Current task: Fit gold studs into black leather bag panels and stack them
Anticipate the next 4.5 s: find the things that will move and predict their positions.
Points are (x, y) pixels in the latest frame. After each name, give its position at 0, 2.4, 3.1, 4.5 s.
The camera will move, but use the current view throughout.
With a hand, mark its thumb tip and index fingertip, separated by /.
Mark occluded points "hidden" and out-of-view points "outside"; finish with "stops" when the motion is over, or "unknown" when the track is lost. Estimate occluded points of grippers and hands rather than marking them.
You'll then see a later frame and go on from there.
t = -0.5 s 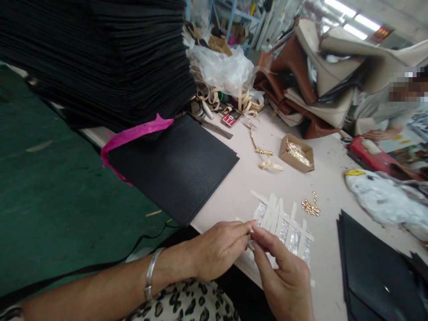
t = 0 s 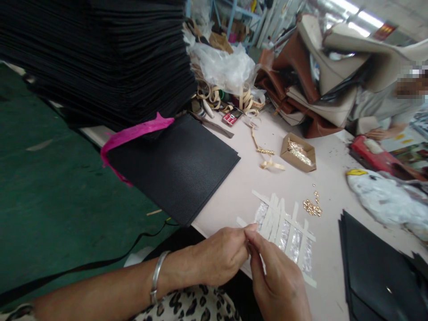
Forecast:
black leather panel: (181, 168) (181, 168) (181, 168) (214, 230)
left hand: (253, 243)/(261, 252) (195, 234)/(209, 235) (134, 197)/(136, 205) (190, 220)/(184, 241)
right hand: (260, 250)/(249, 235) (200, 226)/(182, 215) (193, 183)/(199, 173) (207, 225)/(209, 225)

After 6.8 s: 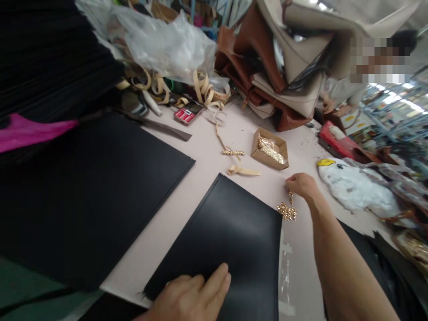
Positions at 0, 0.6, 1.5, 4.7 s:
black leather panel: (226, 254) (227, 256) (224, 253) (366, 319)
left hand: (209, 308)/(231, 281) outside/(228, 287) outside/(227, 290) (90, 272)/(107, 223)
right hand: (290, 183)/(287, 184) (233, 276)/(231, 275) (234, 270)/(233, 272) (141, 251)/(158, 230)

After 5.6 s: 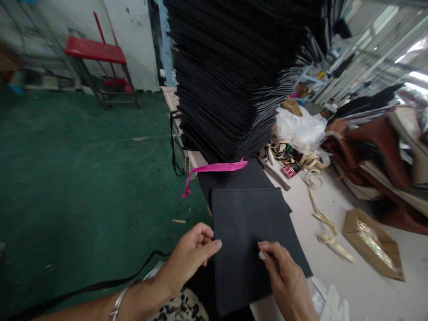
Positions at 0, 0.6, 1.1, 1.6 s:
black leather panel: (254, 245) (265, 272) (265, 273) (277, 270)
small gold stud: hidden hidden (273, 272) (268, 263)
left hand: (221, 240)/(212, 242) (236, 272)/(212, 275) (247, 263)/(230, 272) (257, 263)/(250, 266)
right hand: (264, 254)/(258, 250) (272, 279)/(266, 274) (276, 274)/(271, 269) (269, 264)/(266, 261)

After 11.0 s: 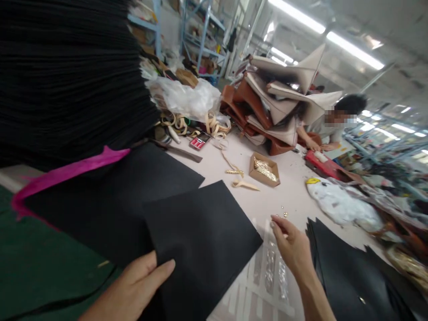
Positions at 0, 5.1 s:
black leather panel: (204, 245) (213, 231)
left hand: (172, 253)/(176, 260) (185, 286)/(190, 295)
right hand: (275, 223)/(271, 218) (198, 297)/(194, 289)

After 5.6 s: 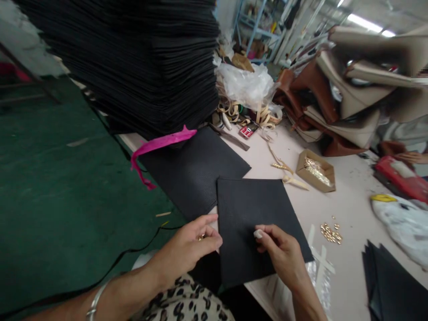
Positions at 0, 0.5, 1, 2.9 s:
black leather panel: (257, 227) (270, 227) (273, 223) (268, 235)
small gold stud: hidden (258, 227) (265, 222) hidden
left hand: (223, 237)/(219, 217) (253, 217)/(251, 218) unknown
right hand: (257, 232)/(254, 231) (260, 227)/(256, 220) (268, 221)/(265, 221) (354, 247)/(344, 238)

